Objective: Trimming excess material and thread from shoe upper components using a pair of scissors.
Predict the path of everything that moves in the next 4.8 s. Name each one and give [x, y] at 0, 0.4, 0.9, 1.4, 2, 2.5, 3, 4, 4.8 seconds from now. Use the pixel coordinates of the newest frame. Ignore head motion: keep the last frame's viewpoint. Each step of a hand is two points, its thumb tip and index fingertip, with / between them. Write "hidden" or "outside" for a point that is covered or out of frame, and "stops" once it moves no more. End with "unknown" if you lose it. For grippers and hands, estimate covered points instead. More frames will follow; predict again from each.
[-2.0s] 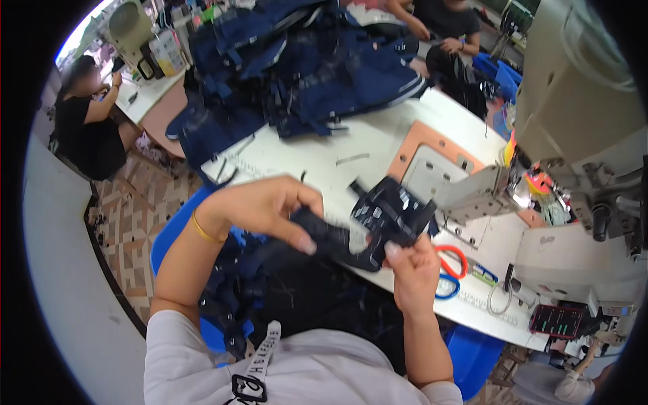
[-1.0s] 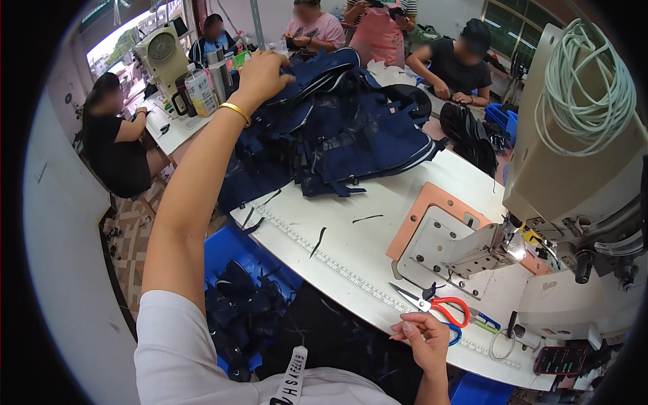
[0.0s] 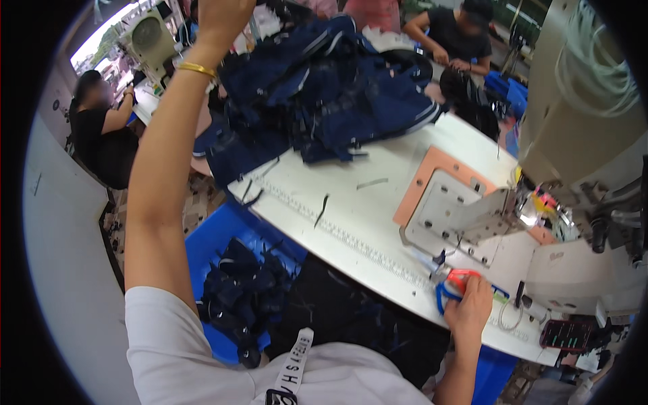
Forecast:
red and blue handled scissors: [443, 275] [444, 276] [416, 278] [417, 275] [381, 266] [374, 269] [379, 282] [418, 284] [423, 291]
navy shoe upper with glossy panels: [324, 125] [349, 199] [344, 199] [340, 200] [341, 202] [341, 198] [348, 222] [363, 262] [352, 277]
left hand: outside [366, 274]/[362, 262] [370, 272]/[373, 262] [364, 262]/[363, 262] [361, 269]/[354, 266] [347, 238]/[344, 235] [342, 285]/[345, 283] [357, 254]/[365, 246] [363, 266]/[358, 254]
right hand: [459, 301]/[466, 284] [440, 304]/[468, 288] [433, 311]/[457, 291] [435, 310]/[457, 281] [417, 294]/[430, 262] [409, 303]/[424, 274] [392, 326]/[423, 298] [427, 334]/[437, 315] [445, 337]/[443, 323]

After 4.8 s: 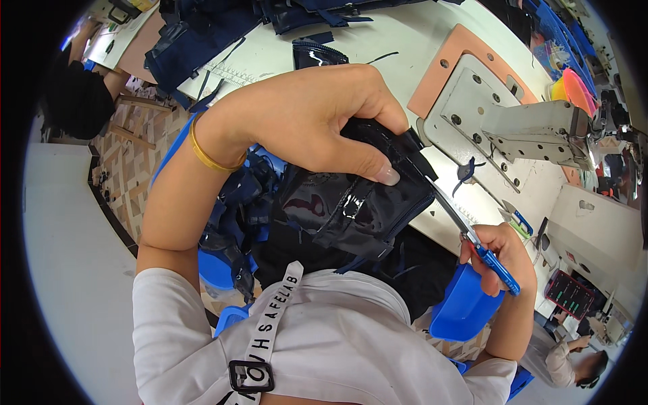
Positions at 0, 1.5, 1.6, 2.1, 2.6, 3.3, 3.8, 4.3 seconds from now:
red and blue handled scissors: [472, 237] [468, 241] [462, 236] [467, 235] [468, 229] [464, 219] [490, 173] [475, 215]
navy shoe upper with glossy panels: [354, 192] [389, 194] [389, 196] [383, 190] [381, 202] [381, 207] [404, 114] [386, 160]
left hand: [372, 181]/[364, 160] [382, 172]/[382, 185] [381, 172]/[379, 185] [386, 187]/[366, 154] [378, 200]/[353, 171] [382, 196]/[378, 164] [336, 128]/[322, 103] [391, 152]/[365, 123]
right hand: [477, 291]/[468, 258] [453, 290]/[487, 260] [451, 289]/[485, 256] [450, 282]/[486, 243] [471, 291]/[485, 242] [469, 283]/[482, 231] [462, 232]/[515, 184] [456, 241]/[498, 219]

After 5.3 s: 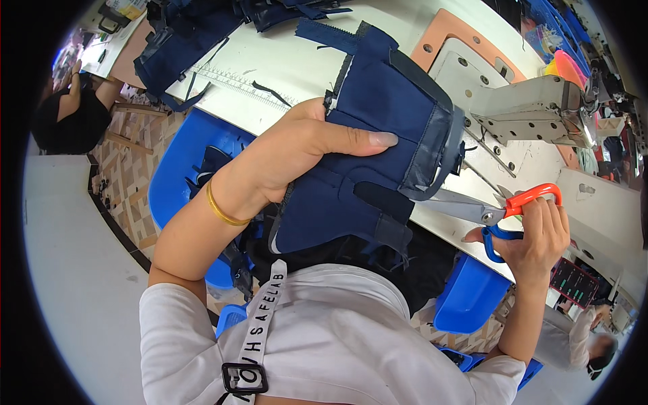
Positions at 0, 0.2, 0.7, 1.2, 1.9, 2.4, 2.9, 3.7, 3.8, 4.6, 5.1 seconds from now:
red and blue handled scissors: [491, 216] [493, 220] [489, 215] [483, 214] [470, 211] [482, 208] [479, 224] [460, 237] [453, 235] [440, 229] [467, 208]
navy shoe upper with glossy panels: [373, 157] [373, 164] [375, 166] [382, 167] [395, 178] [403, 177] [389, 225] [358, 243] [351, 245] [336, 248] [365, 140]
left hand: [391, 142]/[397, 130] [393, 146]/[397, 140] [398, 152]/[405, 139] [396, 149]/[397, 143] [412, 153]/[384, 170] [380, 158]/[343, 181] [391, 196]/[328, 196] [382, 212]/[319, 201] [382, 209]/[319, 199] [375, 212]/[322, 197] [343, 147]/[342, 139]
right hand: [471, 232]/[525, 214] [475, 234]/[530, 218] [469, 234]/[521, 212] [462, 241]/[515, 212] [452, 232]/[505, 213] [465, 225]/[514, 215] [474, 226]/[511, 217] [448, 251]/[491, 225] [448, 247]/[490, 224] [448, 234]/[485, 215] [444, 252]/[494, 204]

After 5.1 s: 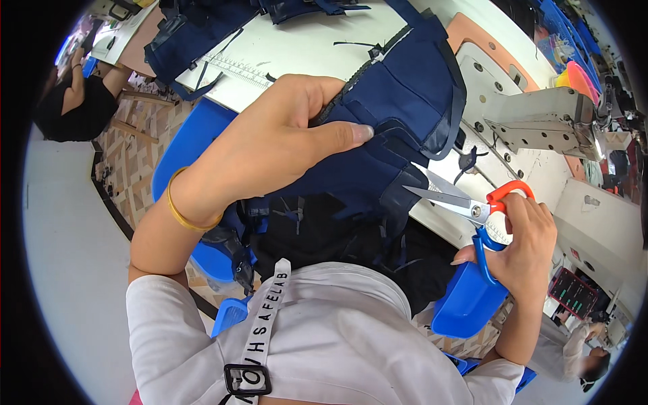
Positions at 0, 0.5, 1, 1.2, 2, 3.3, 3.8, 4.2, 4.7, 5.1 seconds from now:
red and blue handled scissors: [479, 212] [480, 215] [470, 208] [465, 203] [519, 183] [502, 182] [471, 213] [481, 240] [489, 266] [496, 262]
navy shoe upper with glossy panels: [385, 137] [380, 138] [392, 148] [392, 153] [421, 164] [334, 98] [425, 242] [451, 232] [415, 242] [426, 235]
left hand: [363, 142]/[361, 135] [366, 149]/[361, 146] [375, 152]/[369, 156] [379, 148]/[368, 160] [403, 144]/[381, 167] [307, 128]/[330, 120] [407, 162]/[413, 143] [427, 157]/[424, 136] [404, 179]/[401, 154] [398, 179]/[395, 156]
right hand: [453, 254]/[505, 209] [459, 242]/[511, 211] [454, 239]/[504, 211] [453, 228]/[503, 207] [434, 193]/[477, 169] [465, 205]/[500, 199] [443, 266]/[449, 229] [443, 267]/[443, 255] [448, 265]/[456, 273] [453, 274]/[464, 267]

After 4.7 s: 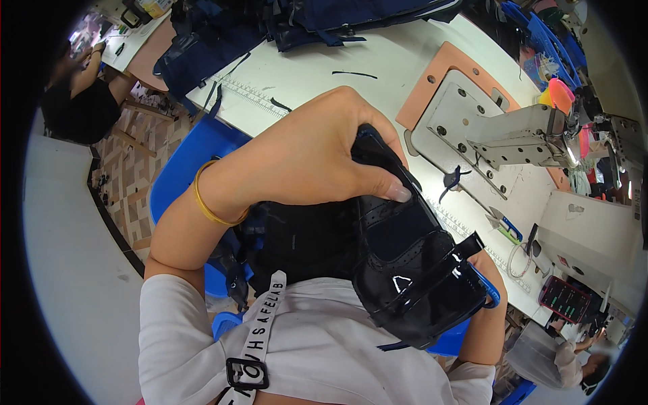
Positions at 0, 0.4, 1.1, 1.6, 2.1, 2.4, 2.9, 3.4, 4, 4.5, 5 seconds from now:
red and blue handled scissors: [476, 275] [483, 272] [465, 264] [450, 258] [453, 255] [449, 263] [435, 249] [482, 213] [427, 189] [421, 181] [407, 180]
navy shoe upper with glossy panels: [405, 248] [415, 244] [420, 246] [410, 246] [413, 231] [411, 240] [412, 242] [329, 79] [335, 109] [336, 108] [339, 117]
left hand: [394, 193]/[392, 173] [389, 195]/[386, 175] [388, 208]/[391, 188] [383, 209]/[395, 185] [380, 182]/[364, 175] [386, 196]/[371, 188] [379, 207]/[365, 196] [345, 159]/[357, 138] [342, 173]/[343, 168] [342, 172]/[336, 169] [344, 174]/[336, 170]
right hand: [436, 276]/[445, 284] [442, 285]/[453, 279] [442, 277]/[435, 273] [432, 278]/[431, 272] [427, 283]/[420, 268] [447, 280]/[428, 276] [439, 284]/[426, 269] [460, 247]/[468, 243] [434, 224]/[458, 186] [425, 208]/[446, 169] [417, 212]/[432, 166]

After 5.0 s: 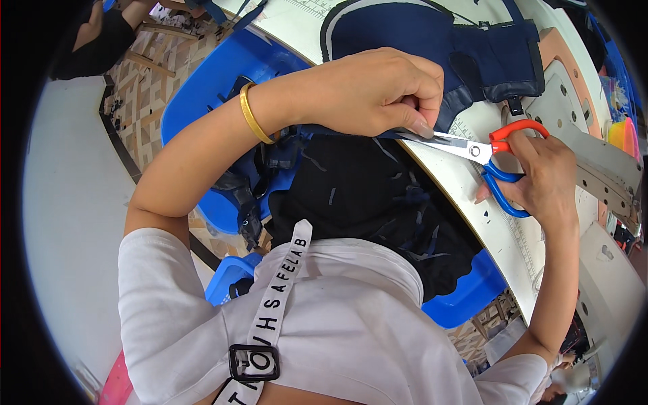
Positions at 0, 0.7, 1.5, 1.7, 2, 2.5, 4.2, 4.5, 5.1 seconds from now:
red and blue handled scissors: [479, 152] [455, 147] [511, 165] [528, 161] [527, 190] [519, 199] [506, 211] [519, 228] [503, 240]
navy shoe upper with glossy panels: [430, 56] [436, 54] [422, 74] [431, 98] [467, 128] [478, 136] hidden hidden hidden
navy shoe upper with gray edging: hidden hidden hidden hidden hidden hidden outside outside [504, 110]
thin dark strip of material: hidden [404, 114] outside outside stops
left hand: [421, 128]/[411, 121] [435, 101]/[423, 104] [453, 46]/[424, 9] [437, 78]/[440, 45] [443, 111]/[481, 80] [455, 123]/[474, 98] outside outside [453, 199]/[473, 183]
right hand: [480, 191]/[510, 147] [456, 182]/[488, 141] [477, 207]/[526, 180] [497, 196]/[546, 182] [497, 224]/[549, 207] [506, 223]/[554, 217] [471, 242]/[512, 221] [481, 250]/[520, 229] [475, 272]/[521, 254]

